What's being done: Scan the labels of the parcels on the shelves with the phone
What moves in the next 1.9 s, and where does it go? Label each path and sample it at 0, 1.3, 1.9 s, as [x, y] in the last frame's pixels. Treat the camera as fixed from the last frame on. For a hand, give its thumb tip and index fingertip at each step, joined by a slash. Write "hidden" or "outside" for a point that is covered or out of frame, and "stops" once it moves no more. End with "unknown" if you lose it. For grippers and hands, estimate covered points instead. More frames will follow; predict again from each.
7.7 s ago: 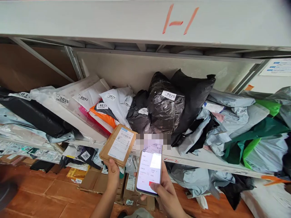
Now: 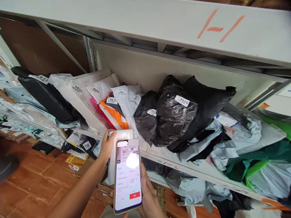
smartphone: [128, 176] [163, 178] [162, 177]
right hand: [143, 176]/[136, 158] [165, 198]/[170, 166] [164, 196]/[168, 166]

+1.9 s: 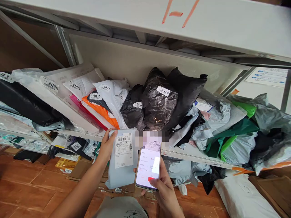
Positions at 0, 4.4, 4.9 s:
smartphone: [149, 163] hidden [161, 144]
small blue and white box: [202, 105] [219, 102] [255, 95]
right hand: [149, 179]/[155, 153] [217, 112]/[215, 94] [237, 111]/[252, 86]

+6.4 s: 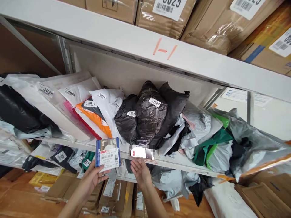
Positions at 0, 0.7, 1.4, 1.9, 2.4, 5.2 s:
smartphone: [142, 153] [147, 159] [143, 188] [120, 189] [118, 192] [123, 184]
small blue and white box: [108, 154] [112, 154] [114, 152] [114, 149] [114, 149] [111, 149]
left hand: [105, 166]/[102, 158] [109, 167]/[106, 158] [106, 158]/[110, 158] [106, 158]/[109, 156] [107, 157]/[110, 155] [109, 155]/[103, 149]
right hand: [141, 155]/[136, 161] [152, 158]/[150, 158] [156, 177]/[143, 176] [134, 172]/[118, 173] [123, 179]/[119, 170] [125, 206]/[126, 166]

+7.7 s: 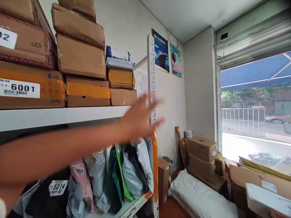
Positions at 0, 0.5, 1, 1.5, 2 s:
left hand: [159, 124]/[156, 106] outside outside outside outside

